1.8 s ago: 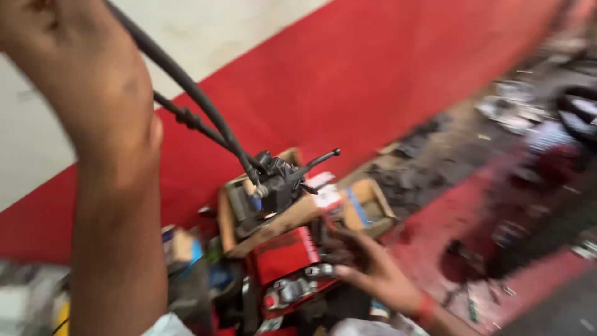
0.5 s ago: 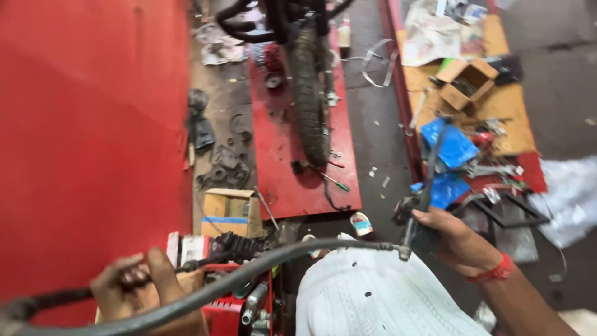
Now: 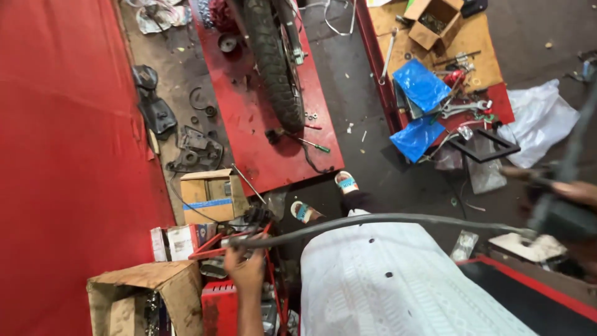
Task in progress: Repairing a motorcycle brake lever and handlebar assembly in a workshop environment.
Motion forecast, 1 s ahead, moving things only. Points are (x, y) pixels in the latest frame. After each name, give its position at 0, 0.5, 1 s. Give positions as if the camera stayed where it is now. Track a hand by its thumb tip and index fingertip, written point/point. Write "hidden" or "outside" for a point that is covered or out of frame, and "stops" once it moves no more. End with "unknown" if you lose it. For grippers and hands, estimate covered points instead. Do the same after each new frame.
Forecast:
black brake lever assembly with hose and caliper: (254, 224) (299, 229) (365, 194)
left hand: (260, 241)/(249, 237) (314, 254)/(311, 246) (350, 241)/(335, 240)

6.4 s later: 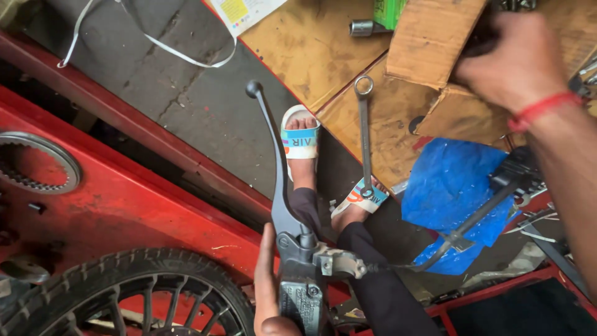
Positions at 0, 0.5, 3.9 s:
black brake lever assembly with hose and caliper: hidden (346, 267) (306, 214)
small black handlebar clamp: hidden (444, 267) (333, 227)
right hand: (461, 58)/(475, 40) (486, 284)/(462, 242) (558, 3)/outside

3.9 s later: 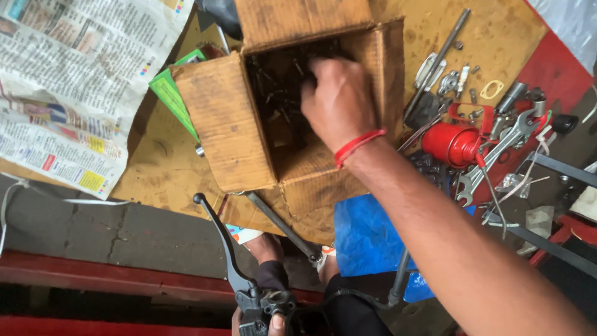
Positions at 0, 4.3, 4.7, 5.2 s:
black brake lever assembly with hose and caliper: (252, 306) (256, 321) outside outside
small black handlebar clamp: (284, 307) (292, 332) outside outside
left hand: (273, 331)/(263, 321) outside/(256, 325) outside/(258, 312) outside/(253, 316)
right hand: (313, 83)/(311, 73) outside/(300, 334) outside outside

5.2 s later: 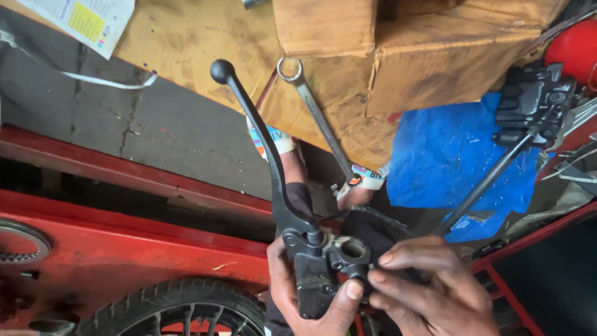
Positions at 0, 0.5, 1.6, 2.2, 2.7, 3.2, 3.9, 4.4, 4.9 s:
black brake lever assembly with hose and caliper: (310, 257) (311, 257) (315, 260) (310, 261) (305, 257) (304, 258) (310, 256) (339, 266) (369, 276)
small black handlebar clamp: (358, 266) (359, 263) (363, 268) (359, 266) (353, 261) (351, 262) (358, 262) (387, 275) (417, 288)
small steel bolt: (371, 272) (374, 267) hidden (378, 274) (371, 272) (369, 270) (372, 273) (378, 288) (402, 309)
left hand: (355, 281)/(308, 231) (358, 279)/(308, 233) (363, 284)/(311, 237) (359, 281)/(308, 236) (348, 272)/(302, 235) (347, 276)/(303, 236) (349, 310)/(301, 259) unknown
right hand: (365, 291)/(383, 268) (367, 285)/(382, 264) (371, 288)/(384, 269) (364, 283)/(387, 264) (364, 281)/(374, 258) (358, 275)/(377, 266) (369, 278)/(376, 267) (401, 299)/(408, 266) (414, 317)/(417, 303)

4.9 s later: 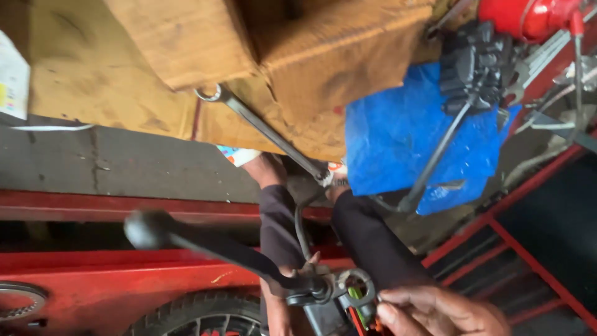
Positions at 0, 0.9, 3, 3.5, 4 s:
black brake lever assembly with hose and caliper: (315, 294) (360, 324) hidden (408, 322) (346, 265)
small black handlebar clamp: (365, 298) (405, 329) hidden (440, 319) (379, 259)
left hand: outside/(295, 322) (369, 312)/(344, 306) unknown
right hand: (391, 309)/(394, 294) (421, 330)/(423, 312) (447, 318)/(432, 311) (456, 315)/(435, 307) (402, 256)/(402, 247)

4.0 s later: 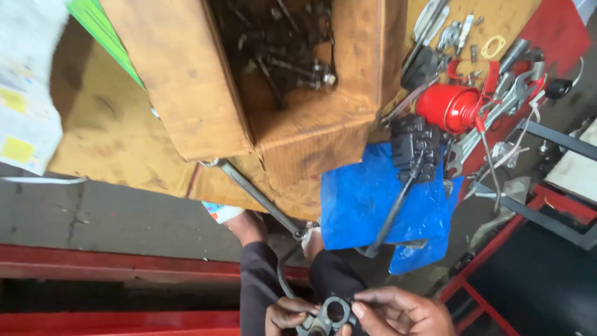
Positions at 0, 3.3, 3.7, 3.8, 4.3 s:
black brake lever assembly with hose and caliper: (315, 326) outside outside outside outside
small black handlebar clamp: (347, 318) (338, 331) (358, 331) (363, 328) outside
thin dark bolt: hidden hidden (366, 309) (389, 322) (381, 325)
left hand: (300, 329)/(299, 329) outside/(295, 322) outside/(311, 323) outside/(317, 324) outside/(324, 325)
right hand: (363, 310)/(363, 301) (285, 68)/(272, 56) (378, 313)/(371, 295) outside/(394, 323) outside/(397, 329)

